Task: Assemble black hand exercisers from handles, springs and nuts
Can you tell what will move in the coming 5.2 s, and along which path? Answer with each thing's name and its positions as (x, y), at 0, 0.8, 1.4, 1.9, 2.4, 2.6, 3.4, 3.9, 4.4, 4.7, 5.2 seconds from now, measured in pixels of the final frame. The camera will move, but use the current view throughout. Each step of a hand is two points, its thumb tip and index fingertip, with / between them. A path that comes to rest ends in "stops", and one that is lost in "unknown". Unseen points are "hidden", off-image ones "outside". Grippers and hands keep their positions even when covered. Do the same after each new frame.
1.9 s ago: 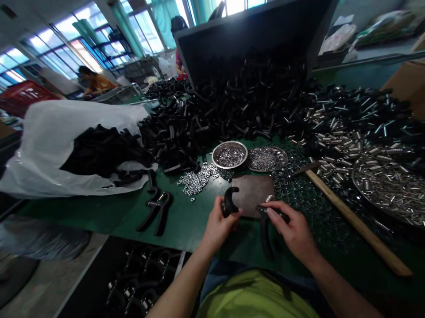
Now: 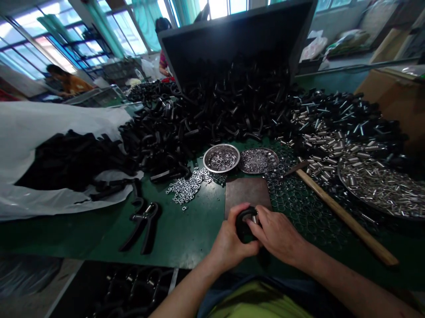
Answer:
black hand exerciser handle with spring: (256, 230) (253, 216) (253, 216) (252, 216) (253, 216) (253, 217) (252, 216) (243, 204) (236, 200) (233, 204) (233, 204)
black hooked handle: (241, 226) (234, 216) (234, 216) (234, 216) (233, 220) (233, 222) (234, 211) (240, 204) (250, 207) (248, 213) (248, 213)
wooden-handled hammer: (339, 210) (339, 210) (339, 210) (339, 210) (331, 206) (334, 204) (292, 222) (347, 226) (342, 219) (338, 214) (331, 204)
left hand: (258, 242)/(248, 205) (218, 166)/(217, 165) (219, 162)/(219, 161) (227, 199)/(226, 200) (237, 204)/(241, 201) (239, 204)/(244, 203) (237, 216)/(237, 202) (239, 211)/(238, 199) (249, 218)/(250, 207) (246, 169)/(247, 169) (251, 163)/(250, 164)
right hand: (250, 217)/(252, 219) (221, 165)/(222, 160) (231, 163)/(229, 164) (243, 187)/(237, 185) (279, 185)/(279, 177) (314, 191)/(317, 187) (280, 217)/(262, 198) (324, 212)/(311, 195) (263, 171)/(260, 169) (253, 164)/(253, 166) (258, 171)/(256, 171)

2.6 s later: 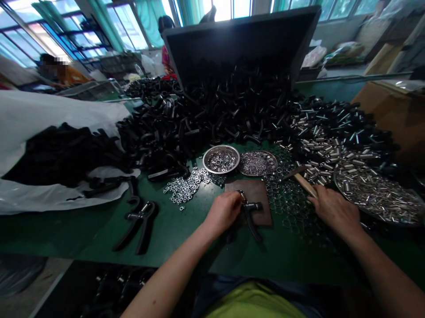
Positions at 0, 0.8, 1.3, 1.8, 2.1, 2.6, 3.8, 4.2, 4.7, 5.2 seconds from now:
black hand exerciser handle with spring: (251, 218) (250, 218) (241, 205) (235, 201) (232, 205) (232, 205) (229, 209) stops
black hooked handle: (231, 223) (232, 212) (238, 205) (249, 209) (247, 214) stops
wooden-handled hammer: (330, 208) (294, 226) (344, 230) (340, 224) (337, 219) (332, 209) stops
left hand: (238, 205)/(243, 204) (236, 217)/(236, 203) (238, 213)/(237, 201) (249, 219)/(250, 208) (246, 171)/(247, 171) (251, 165)/(250, 166) (244, 203)/(241, 202) (246, 204)/(243, 204) (243, 201)/(240, 202) (246, 203)/(243, 203)
right hand: (311, 195)/(314, 191) (279, 219)/(262, 200) (321, 216)/(308, 198) (262, 173)/(259, 171) (252, 166)/(252, 168) (258, 173)/(256, 173) (248, 191)/(245, 189) stops

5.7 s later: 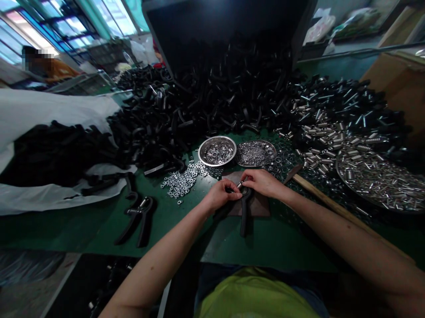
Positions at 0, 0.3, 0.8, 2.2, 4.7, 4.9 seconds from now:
black hand exerciser handle with spring: (226, 205) (227, 198) (227, 195) (228, 197) (135, 211) (129, 221)
black hooked handle: (246, 208) (245, 207) (245, 207) (247, 211) (148, 217) (142, 221)
wooden-handled hammer: (337, 208) (330, 211) (314, 200) (277, 224) (328, 200) (333, 200)
left hand: (242, 196)/(238, 194) (236, 202)/(239, 197) (229, 210)/(239, 195) (231, 211)/(231, 204) (144, 202)/(143, 196) (198, 155)/(200, 152)
right hand: (244, 183)/(241, 182) (287, 185)/(286, 180) (307, 186)/(298, 171) (281, 212)/(264, 191) (311, 194)/(304, 185) (302, 192)/(295, 183)

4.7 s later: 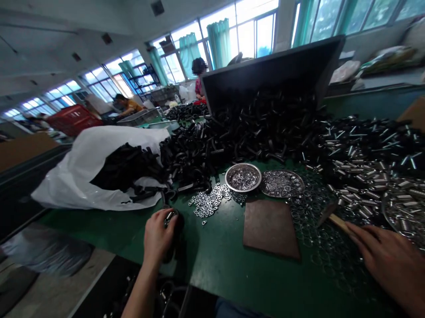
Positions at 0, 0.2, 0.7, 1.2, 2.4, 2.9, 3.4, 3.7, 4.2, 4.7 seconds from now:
black hand exerciser handle with spring: (168, 223) (160, 232) stops
wooden-handled hammer: (375, 252) (381, 254) (389, 255) (407, 273) stops
black hand exerciser handle: hidden hidden hidden (215, 180) (252, 239) (260, 246) (273, 248) (267, 259) (271, 244) (272, 241)
silver coil spring: hidden hidden hidden hidden (278, 242) (286, 233) (284, 233) (277, 237) (276, 220) hidden
left hand: (178, 216)/(177, 210) (227, 179)/(228, 176) (240, 153)/(242, 156) (215, 174)/(219, 175) (268, 242)/(266, 236) (277, 246)/(274, 244) (295, 256)/(287, 251) (284, 254)/(274, 257) (269, 220)/(281, 241) (286, 240)/(283, 249)
right hand: (352, 240)/(341, 227) (339, 235)/(329, 223) (344, 209)/(334, 207) (346, 196)/(344, 195) (275, 247)/(276, 239) (280, 236)/(278, 228) (278, 238)/(273, 232) (288, 212)/(287, 214) (282, 224)/(280, 227) (279, 236)/(273, 238)

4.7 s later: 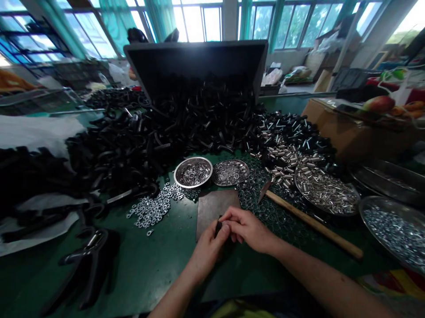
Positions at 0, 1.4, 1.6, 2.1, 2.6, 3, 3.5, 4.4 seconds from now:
black hand exerciser handle: (219, 230) (205, 230) (203, 233) (202, 233) (204, 221) (213, 222) stops
silver coil spring: hidden (199, 210) (196, 210) (196, 210) (209, 204) (217, 208) (219, 209) hidden
left hand: (230, 225)/(230, 233) (205, 214)/(209, 221) (202, 215)/(205, 222) (202, 217)/(205, 221) (219, 224)/(203, 213) (222, 233)/(211, 218) stops
right hand: (224, 223)/(219, 227) (215, 216)/(221, 222) (215, 224)/(209, 216) (213, 228)/(210, 217) (209, 194)/(211, 198) (197, 179)/(194, 180) (196, 177)/(192, 178) (214, 212)/(214, 216)

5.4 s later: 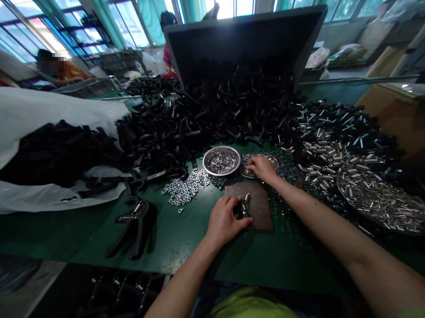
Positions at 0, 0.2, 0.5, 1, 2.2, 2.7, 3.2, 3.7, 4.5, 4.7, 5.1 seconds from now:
wooden-handled hammer: (350, 230) (350, 230) (350, 230) (350, 230) (301, 225) (329, 216) (353, 230) stops
black hand exerciser handle: (240, 211) (228, 206) (234, 217) (237, 209) (244, 213) (244, 211) (253, 204) (269, 219) (262, 244) (259, 243) (257, 230)
silver coil spring: (247, 199) (240, 190) (237, 193) hidden hidden (250, 199) (258, 184) (261, 197) (250, 206) (251, 209) (247, 210)
black-knobbed adjustment screw: (244, 212) (238, 208) (228, 202) hidden (248, 214) (247, 212) hidden hidden (273, 225) (272, 225) (259, 228)
left hand: (251, 219)/(242, 199) (229, 194)/(231, 195) (223, 197)/(233, 202) (245, 211)/(244, 200) (253, 224)/(242, 208) (253, 222)/(241, 205) (253, 212)/(251, 194) (169, 179)/(169, 170) (265, 234)/(252, 213) (264, 232)/(254, 218) (257, 233)/(238, 188)
right hand: (249, 166)/(249, 167) (253, 170)/(251, 170) (245, 202)/(245, 205) (247, 203)/(239, 201) (272, 209)/(260, 197) (295, 196)/(290, 181) (258, 201)/(251, 193) (264, 202)/(261, 202) (258, 215)/(253, 220) (262, 220)/(253, 221) (252, 208)/(244, 223)

